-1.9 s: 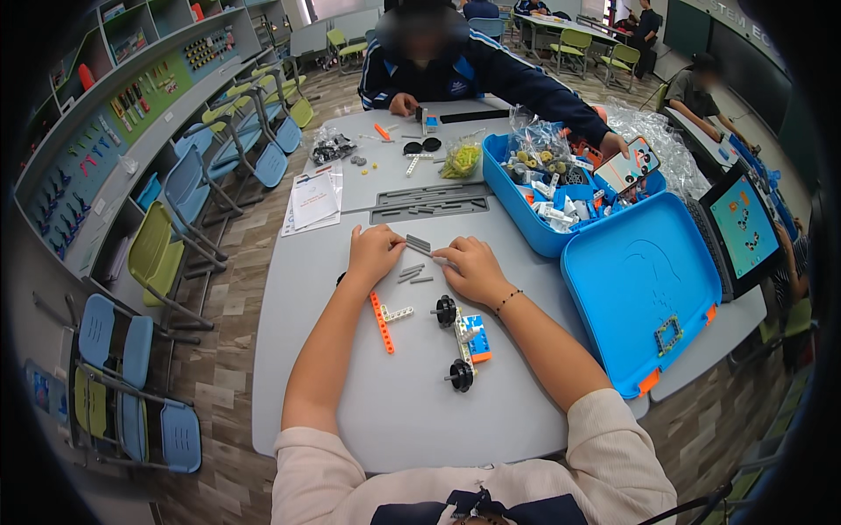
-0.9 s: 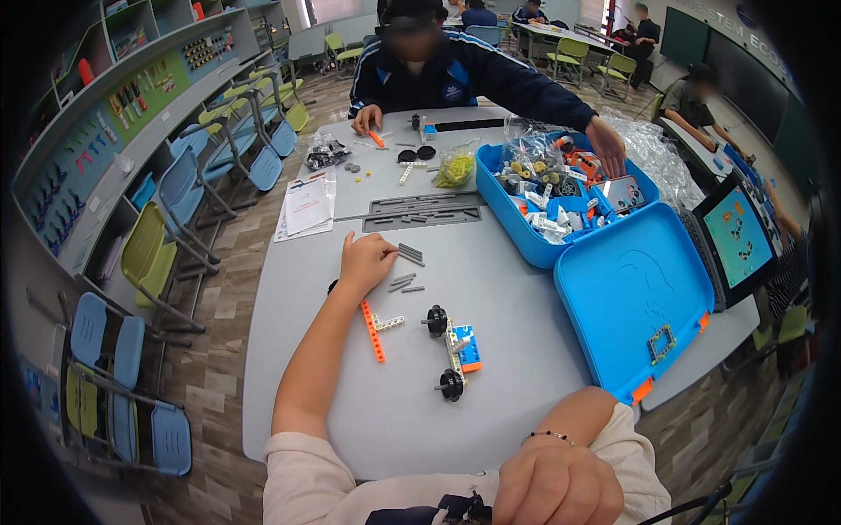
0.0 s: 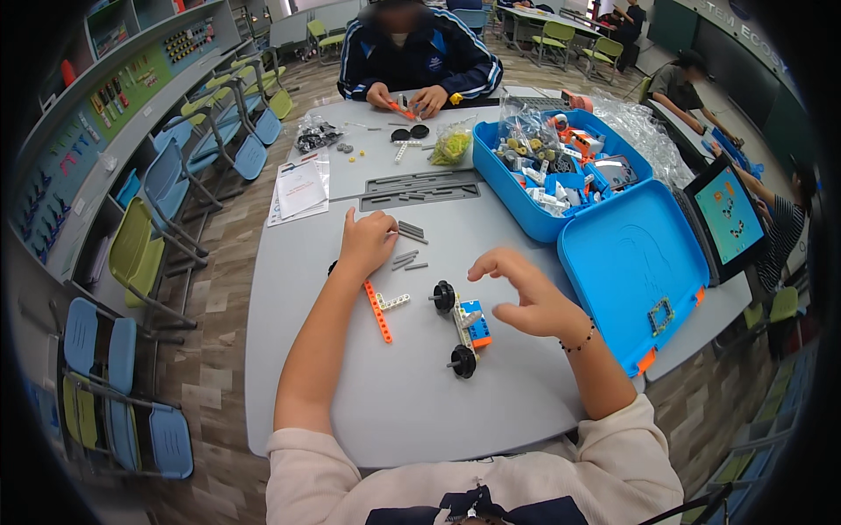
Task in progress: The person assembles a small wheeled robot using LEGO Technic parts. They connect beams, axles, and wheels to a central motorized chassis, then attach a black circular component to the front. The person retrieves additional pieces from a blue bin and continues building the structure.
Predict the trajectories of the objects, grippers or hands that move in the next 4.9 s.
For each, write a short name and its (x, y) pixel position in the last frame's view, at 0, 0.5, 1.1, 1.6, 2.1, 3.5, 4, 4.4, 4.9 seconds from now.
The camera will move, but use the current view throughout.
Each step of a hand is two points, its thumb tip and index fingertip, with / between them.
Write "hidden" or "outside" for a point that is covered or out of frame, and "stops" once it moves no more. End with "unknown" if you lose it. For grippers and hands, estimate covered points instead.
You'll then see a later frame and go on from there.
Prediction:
blue motor chassis with white beam: (469, 327) (470, 330) (472, 330) (474, 324) (476, 321) (475, 318) (474, 319) (465, 316) (452, 315)
black wheel with gray axle: (443, 297) (444, 295) (448, 296) (453, 290) (456, 285) (460, 280) (460, 281) (449, 278) (442, 278)
right hand: (496, 309)/(474, 275) (485, 355)/(463, 301) (480, 351)/(467, 308) (480, 348)/(470, 303) (481, 346)/(474, 298) (478, 341)/(475, 297) (479, 341)/(475, 297) (473, 336)/(469, 294) (464, 343)/(463, 290)

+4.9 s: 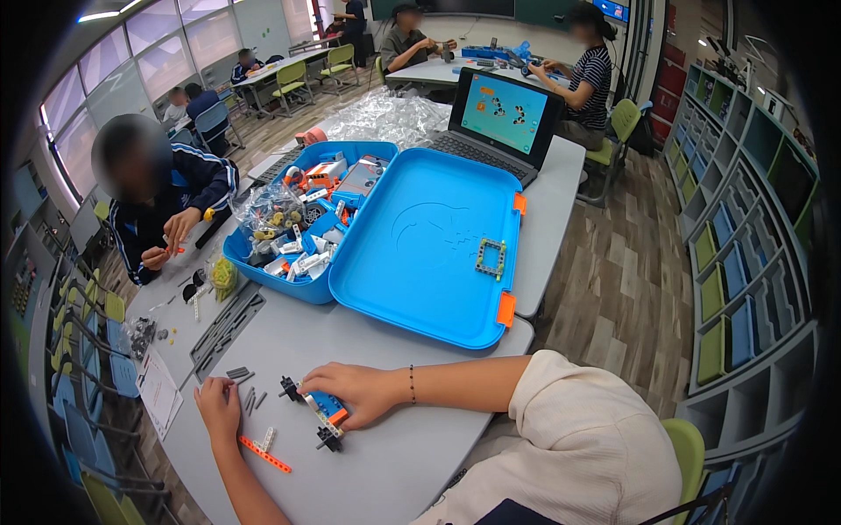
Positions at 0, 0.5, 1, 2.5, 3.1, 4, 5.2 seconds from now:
long gray axle: (244, 379) (244, 379) (245, 379) (244, 382) (220, 381) (225, 391) (225, 391)
left hand: (232, 389)/(230, 388) (231, 388)/(230, 388) (232, 389)/(231, 388) (242, 386)/(240, 386) (222, 389)/(218, 390) (187, 436)/(194, 435) (224, 441)/(219, 440)
right hand: (345, 426)/(305, 390) (346, 430)/(302, 392) (347, 428)/(304, 392) (357, 421)/(312, 389) (357, 419)/(312, 388) (284, 328)/(277, 324) (283, 347)/(276, 345)

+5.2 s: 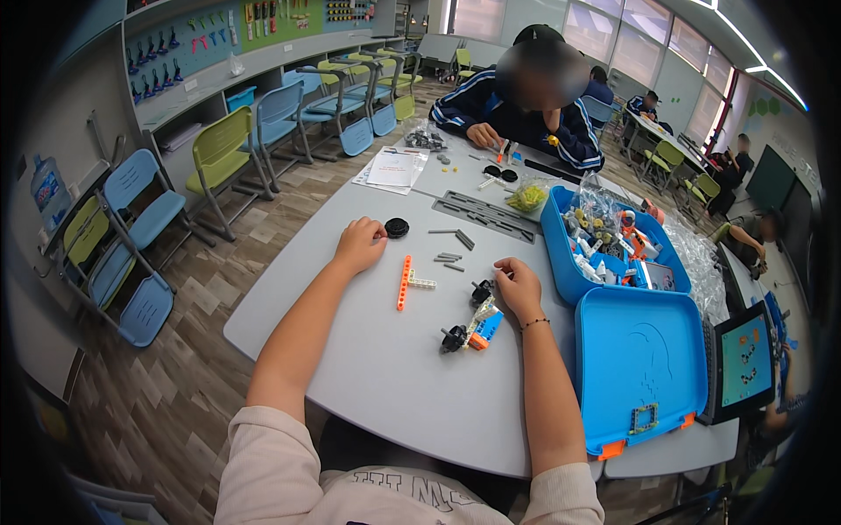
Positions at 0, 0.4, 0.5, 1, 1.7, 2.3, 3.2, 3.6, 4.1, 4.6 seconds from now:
blue motor chassis with white beam: (481, 325) (481, 325) (481, 325) (481, 325) (481, 325) (475, 335) (462, 343) (457, 335) (452, 339) (447, 340)
black wheel with gray axle: (481, 293) (481, 293) (481, 293) (481, 293) (481, 293) (472, 296) hidden hidden (449, 304) (448, 295)
left hand: (383, 241)/(381, 237) (383, 242)/(381, 237) (383, 242)/(381, 237) (380, 241)/(379, 237) (415, 258)/(414, 254) (479, 309)/(485, 296) (472, 289)/(466, 301) (460, 277)/(453, 290) (467, 283)/(462, 298) (469, 261)/(473, 295)
right hand: (499, 274)/(497, 267) (499, 274)/(497, 268) (499, 275)/(497, 269) (500, 274)/(497, 267) (494, 290)/(493, 290) (482, 312)/(482, 311) (461, 314)/(462, 315) (467, 301)/(466, 304) (465, 319)/(462, 316) (465, 325)/(460, 321)

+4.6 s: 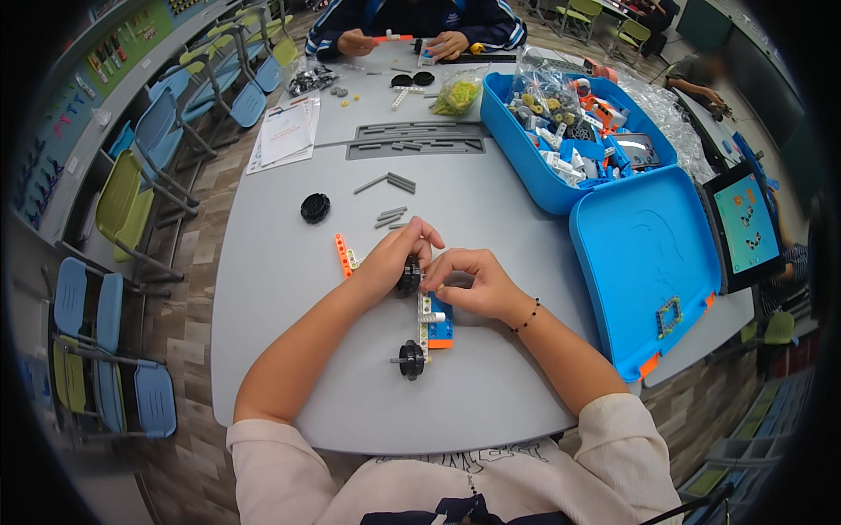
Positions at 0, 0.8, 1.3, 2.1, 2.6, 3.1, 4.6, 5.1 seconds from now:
blue motor chassis with white beam: (432, 323) (436, 346) stops
black wheel with gray axle: (410, 274) (288, 205) (287, 211) (352, 236) (404, 276) (403, 352) (406, 395) (413, 402)
left hand: (417, 215)/(439, 249) (252, 159)/(291, 170) (249, 170)/(285, 179) (310, 159)/(371, 185) (350, 309)/(419, 218) (370, 390)/(417, 284) (390, 434)/(372, 361) (390, 416)/(353, 381)
right hand: (445, 290)/(437, 289) (453, 208)/(450, 202) (435, 189)/(434, 182) (378, 243)/(382, 231) (431, 253)/(436, 269) (428, 317)/(449, 315) (399, 357)/(409, 364) (404, 344)/(418, 355)

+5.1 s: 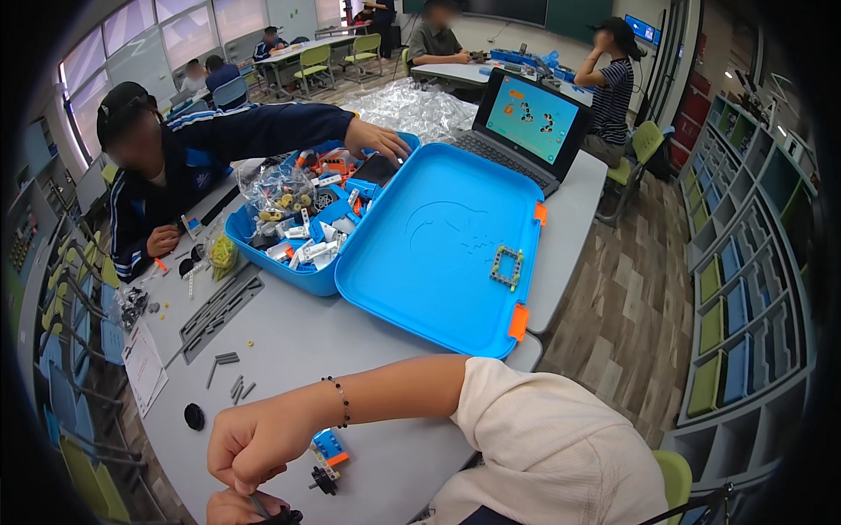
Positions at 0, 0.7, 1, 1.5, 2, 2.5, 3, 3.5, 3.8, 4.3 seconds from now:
black wheel with gray axle: (280, 517) (269, 517) (270, 516) (264, 515) (263, 514) (263, 507) (269, 512) hidden hidden hidden
left hand: outside/(263, 521) outside/(243, 510) outside/(242, 508) (260, 521)/(244, 507) (258, 523)/(243, 503) (243, 497)/(244, 473) (255, 522)/(245, 492) outside/(242, 497) outside/(239, 501) outside/(234, 508)
right hand: (251, 487)/(268, 488) (244, 493)/(263, 495) (248, 494)/(267, 497) (247, 491)/(256, 497) (247, 489)/(256, 494) (229, 484)/(256, 482) (222, 491)/(254, 497) (248, 516)/(263, 513) outside outside

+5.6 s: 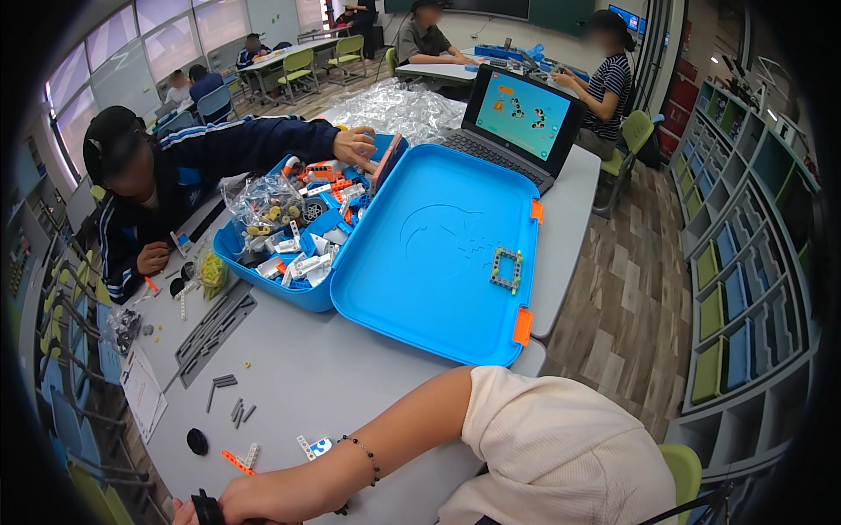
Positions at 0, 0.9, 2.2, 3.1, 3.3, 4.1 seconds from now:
black wheel with gray axle: (208, 509) hidden (222, 440) outside (268, 522) (224, 457)
left hand: outside/(197, 515) outside (224, 434)/(216, 422) outside outside/(246, 509) (232, 462)/(219, 452)
right hand: outside outside (244, 444)/(240, 440) outside (269, 508)/(256, 506) (236, 458)/(216, 445)

